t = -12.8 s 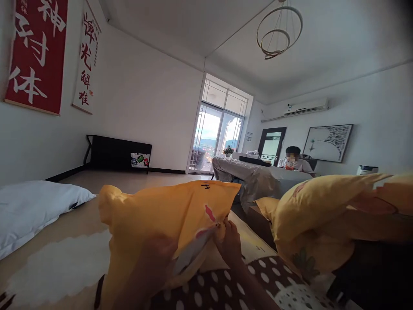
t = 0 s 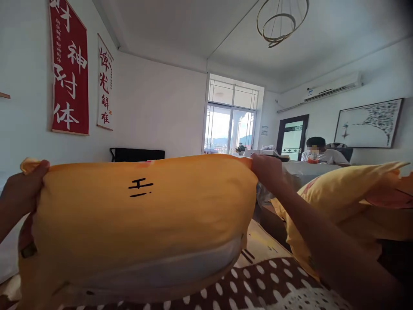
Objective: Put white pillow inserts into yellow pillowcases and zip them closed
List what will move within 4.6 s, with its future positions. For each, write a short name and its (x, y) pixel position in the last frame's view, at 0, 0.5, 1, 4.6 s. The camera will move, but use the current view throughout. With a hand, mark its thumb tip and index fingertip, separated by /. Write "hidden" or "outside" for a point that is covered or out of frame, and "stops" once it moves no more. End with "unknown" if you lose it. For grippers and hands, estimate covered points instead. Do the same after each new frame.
yellow rabbit-print pillowcase with white insert: (142, 226) (150, 222) (161, 216) (123, 205)

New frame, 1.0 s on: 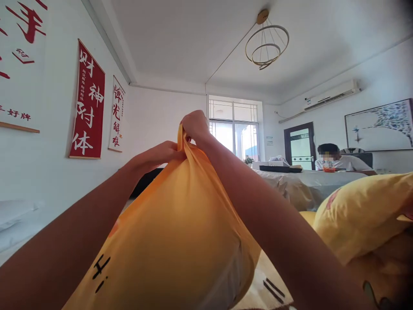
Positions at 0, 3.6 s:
yellow rabbit-print pillowcase with white insert: (174, 245) (134, 232)
right hand: (181, 122)/(178, 125) (192, 158)/(193, 162)

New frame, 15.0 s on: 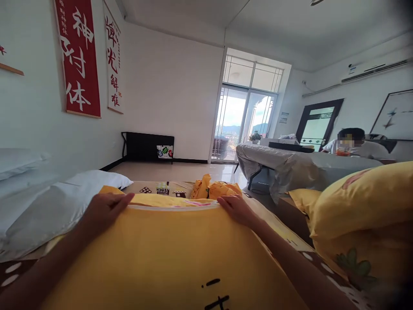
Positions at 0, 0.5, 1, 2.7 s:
yellow rabbit-print pillowcase with white insert: (171, 254) (173, 263) (172, 241) (172, 232)
right hand: (216, 202)/(222, 215) (211, 217)/(215, 228) (216, 177)/(223, 190) unknown

